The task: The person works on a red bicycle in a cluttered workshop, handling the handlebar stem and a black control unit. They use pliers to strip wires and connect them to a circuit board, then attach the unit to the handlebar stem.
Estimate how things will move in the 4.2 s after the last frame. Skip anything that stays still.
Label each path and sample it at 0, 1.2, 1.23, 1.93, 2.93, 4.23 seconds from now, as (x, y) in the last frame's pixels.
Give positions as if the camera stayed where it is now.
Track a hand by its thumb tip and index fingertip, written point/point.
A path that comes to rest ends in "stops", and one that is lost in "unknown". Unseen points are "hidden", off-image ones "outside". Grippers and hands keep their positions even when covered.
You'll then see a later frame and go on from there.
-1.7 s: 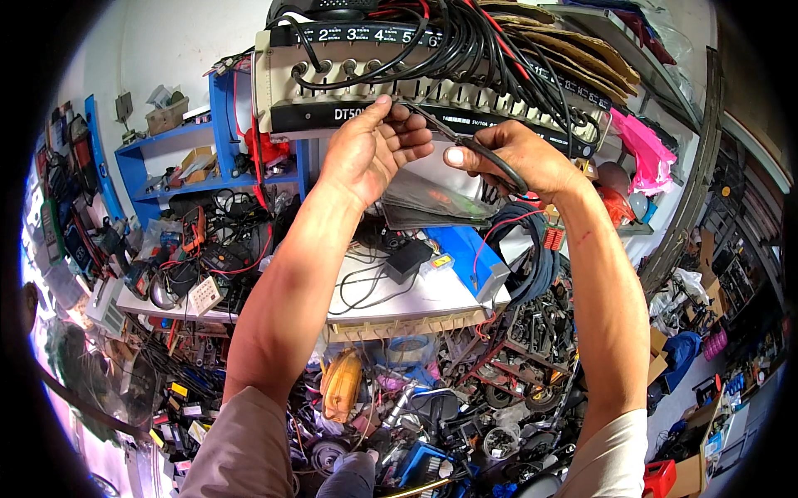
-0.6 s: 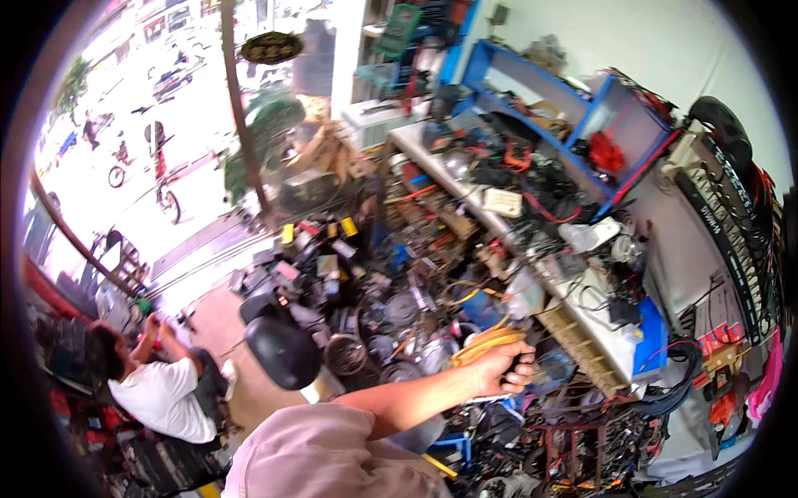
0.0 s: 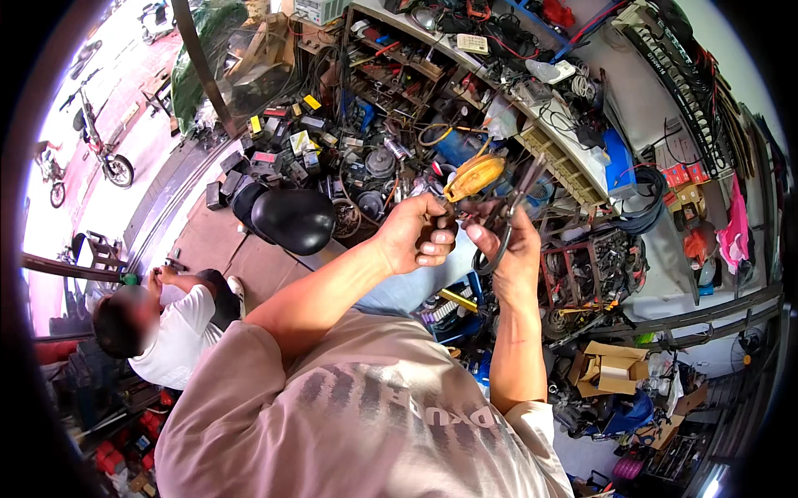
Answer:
black-handled scissors: (506, 219) (549, 234) (556, 241) (558, 265) (649, 227) (686, 107)
left hand: (440, 208)/(438, 221) (403, 162)/(421, 169) (403, 162)/(422, 167) (418, 163)/(425, 167) (676, 88)/(671, 83) (671, 81)/(671, 88)
right hand: (471, 229)/(483, 206) (524, 232)/(528, 233) (536, 239)/(538, 240) (562, 253)/(557, 258) (636, 222)/(640, 230) (679, 106)/(683, 118)

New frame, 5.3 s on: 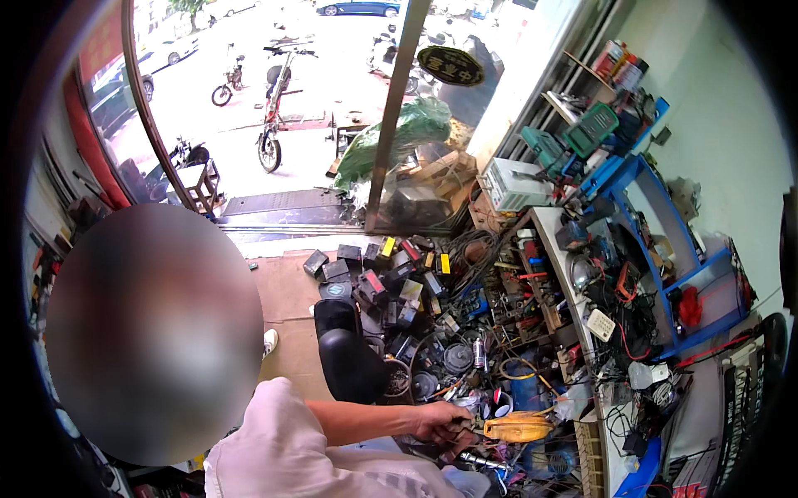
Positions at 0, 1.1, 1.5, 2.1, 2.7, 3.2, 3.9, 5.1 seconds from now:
black-handled scissors: hidden outside (390, 475) (322, 289) (285, 168) (247, 100) (276, 78) hidden
left hand: (474, 417)/(459, 425) (369, 395)/(353, 413) (275, 329)/(284, 342) (202, 257)/(211, 248) (215, 169)/(220, 158) (233, 103)/(243, 93) (270, 70)/(284, 70) (265, 104)/(264, 111)
right hand: (491, 461)/(493, 461) (420, 495)/(409, 495) (404, 466)/(393, 469) (312, 288)/(311, 298) (273, 174)/(275, 180) (245, 101)/(246, 101) (276, 78)/(278, 78) (361, 129)/(364, 133)

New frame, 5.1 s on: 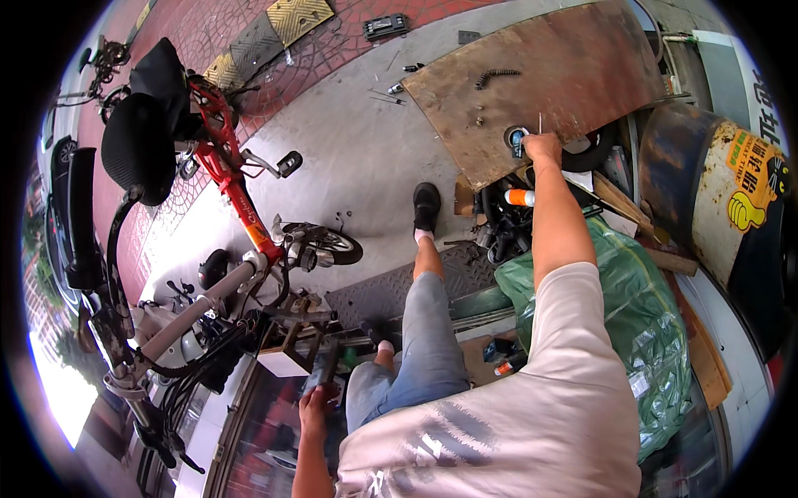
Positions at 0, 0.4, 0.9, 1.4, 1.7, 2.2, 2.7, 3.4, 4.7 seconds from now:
black-handled scissors: hidden hidden hidden outside hidden hidden hidden hidden (264, 281)
wooden stool with white top: (292, 351) (292, 351) (292, 351) (265, 370) (251, 381) (270, 354) (290, 342) hidden hidden
red folding bicycle: (243, 212) (243, 212) (243, 212) (243, 212) (243, 212) (243, 238) (220, 245) (186, 257) (214, 264)
left hand: (316, 388)/(330, 387) (320, 378)/(330, 376) (295, 375)/(300, 372) (263, 349)/(267, 351) (235, 336)/(240, 335) (282, 344)/(282, 343) (303, 354)/(298, 345) (275, 317)/(278, 314) (274, 234)/(275, 243)
right hand: (530, 139)/(537, 141) (532, 158)/(539, 165) (454, 242)/(458, 254) (221, 473)/(208, 465) (189, 437)/(154, 440) (175, 436)/(156, 441) unknown

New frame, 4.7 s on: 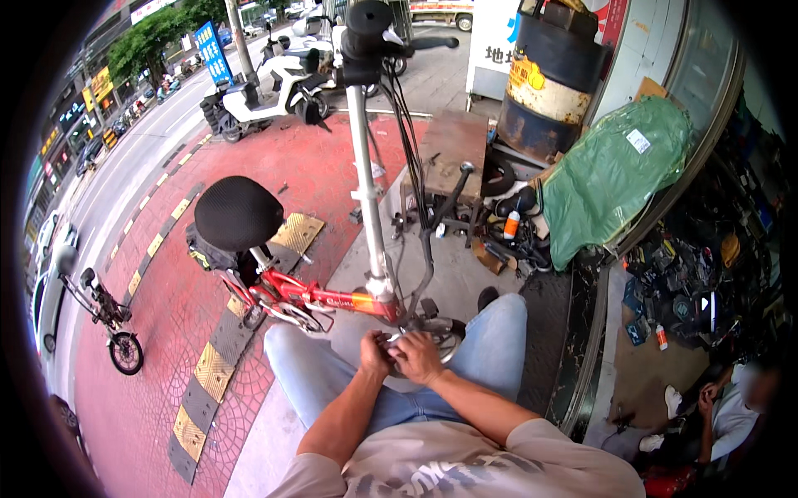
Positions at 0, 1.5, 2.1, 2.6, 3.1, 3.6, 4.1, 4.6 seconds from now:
black-handled scissors: (394, 345) (496, 287) (474, 251) (462, 244) stops
left hand: (377, 328)/(382, 334) (437, 246)/(431, 223) (440, 228)/(436, 225) (444, 229)/(442, 228) stops
right hand: (389, 349)/(394, 344) (509, 285)/(491, 270) (462, 271)/(482, 238) (452, 258)/(469, 224) (446, 262)/(464, 225) (446, 261)/(461, 225) (447, 263)/(461, 223) (455, 270)/(458, 225)

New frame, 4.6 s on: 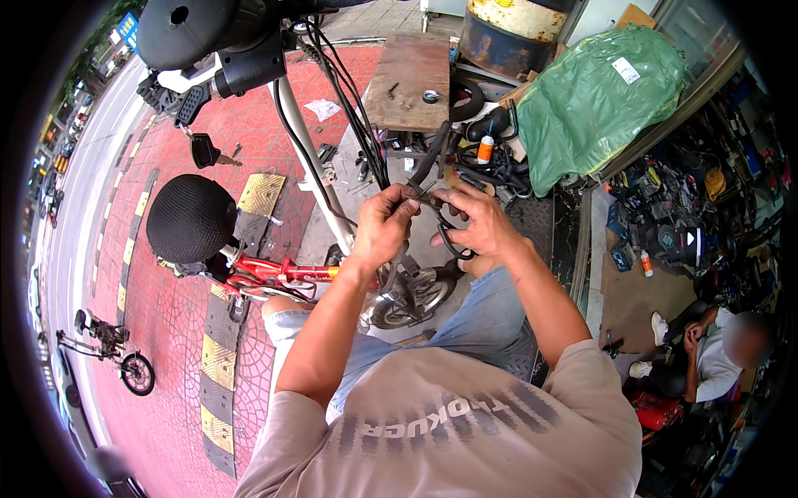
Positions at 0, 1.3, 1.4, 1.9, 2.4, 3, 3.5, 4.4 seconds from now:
black-handled scissors: (441, 218) (437, 219) (440, 221) (456, 203) (490, 189) (465, 225) (455, 222) (456, 224)
left hand: (416, 204)/(418, 203) (425, 204)/(411, 210) (425, 205)/(416, 206) (427, 198)/(425, 190) (420, 182)/(417, 180) (414, 188)/(412, 186) (414, 192)/(414, 190) (423, 196)/(417, 198)
right hand: (436, 245)/(435, 193) (422, 239)/(423, 196) (425, 240)/(427, 195) (455, 206)/(457, 183) (521, 162)/(484, 178) (450, 240)/(464, 212) (445, 248)/(458, 215) (442, 248)/(456, 219)

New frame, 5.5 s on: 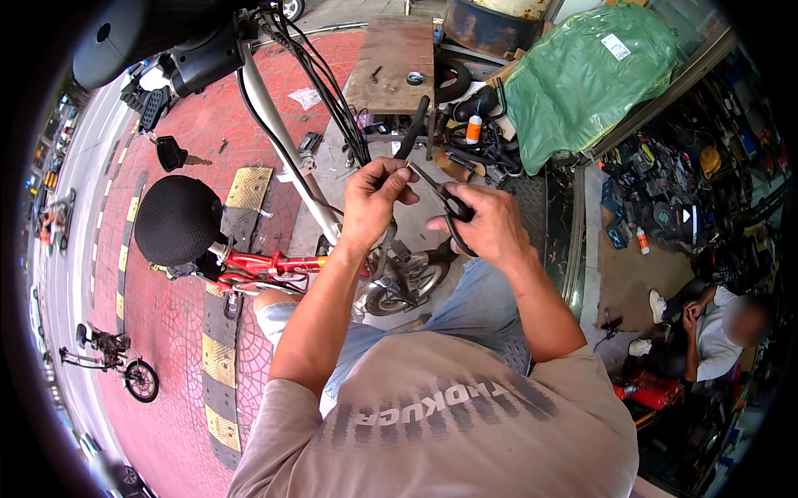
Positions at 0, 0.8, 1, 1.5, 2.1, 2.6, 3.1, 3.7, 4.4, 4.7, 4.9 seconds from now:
black-handled scissors: (446, 202) (450, 206) (450, 206) (451, 208) (448, 214) (455, 209) stops
left hand: (407, 172)/(411, 173) (411, 176)/(411, 177) (412, 178)/(410, 181) (415, 180)/(411, 183) (415, 180)/(404, 189) (416, 176)/(414, 181) (419, 179)/(419, 184) (419, 184)/(417, 191) stops
right hand: (431, 227)/(447, 192) (434, 229)/(453, 201) (439, 229)/(458, 200) (435, 231)/(455, 207) (431, 234)/(447, 211) (436, 230)/(455, 207) (442, 236)/(460, 205) (444, 236)/(464, 206) (443, 238)/(462, 214) stops

